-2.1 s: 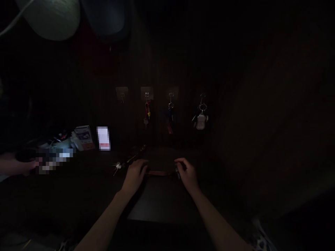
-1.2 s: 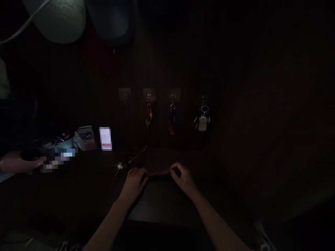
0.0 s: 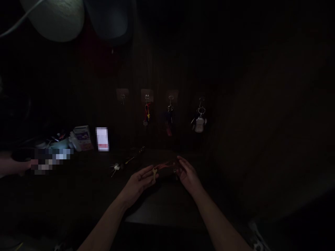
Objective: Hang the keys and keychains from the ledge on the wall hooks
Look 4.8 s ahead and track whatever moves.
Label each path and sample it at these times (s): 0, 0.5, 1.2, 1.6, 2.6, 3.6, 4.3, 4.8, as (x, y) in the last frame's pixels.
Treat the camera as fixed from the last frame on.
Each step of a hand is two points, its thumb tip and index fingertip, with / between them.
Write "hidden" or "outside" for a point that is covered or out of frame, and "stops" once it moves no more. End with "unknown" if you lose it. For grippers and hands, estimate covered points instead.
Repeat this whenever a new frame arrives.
reddish-brown strap keychain: (165, 169) (164, 168) (168, 171) (167, 170) (147, 112) stops
left hand: (153, 178)/(154, 166) (152, 176)/(153, 165) (169, 165)/(172, 162) (167, 165)/(170, 166) (147, 102)/(147, 102) (142, 117)/(141, 117) (135, 143)/(136, 143) (140, 156)/(142, 152)
right hand: (179, 161)/(179, 157) (177, 162)/(176, 159) (172, 165)/(172, 160) (172, 164)/(172, 160) (173, 163)/(168, 161) (172, 163)/(168, 162) stops

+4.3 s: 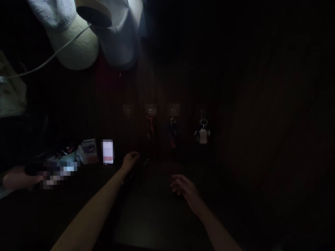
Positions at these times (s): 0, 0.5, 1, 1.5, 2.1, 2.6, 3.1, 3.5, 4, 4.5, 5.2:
dark cord with gold beads: (141, 167) (143, 166) (159, 171) (159, 171) (153, 167) (157, 170) (154, 170) (151, 157) (157, 135) (155, 120) (154, 124)
left hand: (139, 155)/(141, 156) (144, 170)/(146, 165) (159, 171)/(160, 169) (155, 168)/(154, 165) (145, 170)/(145, 167) (153, 167)/(159, 171) (147, 156)/(149, 155) (150, 144)/(152, 144) (159, 126)/(158, 129) (154, 114)/(153, 117) (149, 119)/(149, 119)
right hand: (177, 179)/(173, 178) (176, 179)/(172, 178) (176, 180)/(174, 173) (171, 185)/(170, 183) (164, 166)/(163, 167) (160, 174)/(156, 172) (160, 173)/(155, 171) (164, 167)/(163, 169) stops

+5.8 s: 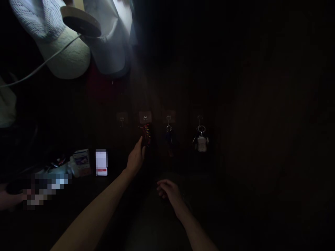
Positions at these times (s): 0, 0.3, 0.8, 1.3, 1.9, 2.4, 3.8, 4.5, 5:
bunch of silver keys: (113, 198) (113, 198) (113, 198) (113, 198) (123, 201) (125, 208) (110, 206) stops
silver key on a ring: (181, 200) (181, 200) (181, 200) (181, 200) (181, 200) (148, 204) (153, 196) stops
small key with green tag: hidden hidden hidden hidden hidden hidden (122, 171) (132, 178) (148, 195)
left hand: (145, 148)/(142, 136) (144, 159)/(143, 148) (125, 177)/(129, 169) (108, 189)/(112, 180) (127, 199)/(130, 190) (130, 205)/(136, 202) (120, 174)/(124, 170) (131, 182)/(132, 181) (147, 189)/(148, 186)
right hand: (160, 183)/(158, 185) (160, 183)/(158, 185) (159, 184)/(157, 185) (159, 184)/(158, 186) (185, 182)/(183, 185) (157, 196)/(151, 195) (161, 192)/(155, 192) (162, 192)/(156, 192) (157, 195)/(151, 183)

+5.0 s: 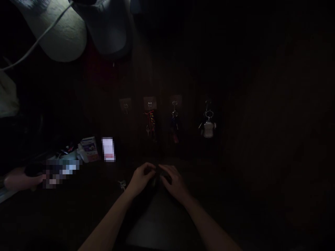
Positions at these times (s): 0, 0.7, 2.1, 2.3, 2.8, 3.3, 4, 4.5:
small key with green tag: (155, 177) (162, 176) (125, 123) (125, 116) stops
left hand: (154, 172)/(155, 169) (160, 171)/(160, 169) (123, 117)/(122, 117) (124, 114)/(123, 112) (129, 125)/(128, 123) (127, 162)/(128, 161) (134, 184)/(144, 183) (136, 182)/(139, 181)
right hand: (164, 177)/(158, 166) (163, 173)/(162, 172) (165, 170)/(162, 174) (164, 170)/(161, 174) (164, 171)/(162, 175) (164, 171)/(162, 175) (162, 174)/(159, 176) (162, 176)/(159, 177)

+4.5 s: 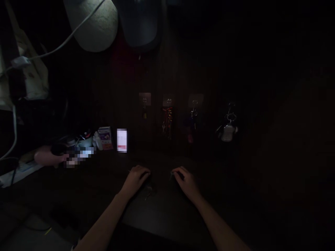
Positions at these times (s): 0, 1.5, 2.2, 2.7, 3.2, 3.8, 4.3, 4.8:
small dark keychain: hidden (143, 169) (150, 146) (144, 115) (144, 116) (145, 113) stops
left hand: (149, 175)/(151, 174) (143, 165)/(140, 172) (134, 159)/(137, 162) (135, 159)/(138, 162) (136, 159)/(138, 163) (137, 160)/(139, 164) (139, 163)/(141, 166) (144, 167)/(146, 167)
right hand: (175, 172)/(171, 174) (145, 173)/(145, 167) (149, 143)/(151, 141) (145, 112)/(145, 113) (145, 116)/(145, 117) (149, 136)/(148, 135) (163, 154)/(163, 152) (179, 164)/(176, 163)

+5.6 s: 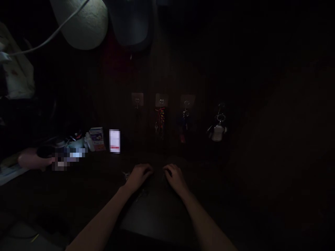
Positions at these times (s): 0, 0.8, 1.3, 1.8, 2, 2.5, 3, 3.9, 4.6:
small dark key ring: hidden (159, 171) (159, 171) (158, 171) (159, 171) (158, 169) (154, 167) (141, 116) (141, 120)
left hand: (151, 173)/(154, 172) (158, 173)/(158, 168) (155, 168)/(155, 165) (152, 166)/(155, 167) (153, 168)/(156, 168) (154, 168)/(154, 170) (151, 165)/(152, 167) (126, 165)/(127, 167) (127, 166)/(128, 167)
right hand: (166, 171)/(161, 170) (161, 165)/(162, 168) (164, 165)/(164, 168) (162, 169)/(162, 172) (161, 169)/(161, 173) (161, 166)/(160, 169) (157, 167)/(156, 169) (141, 112)/(141, 114) (142, 118)/(141, 119)

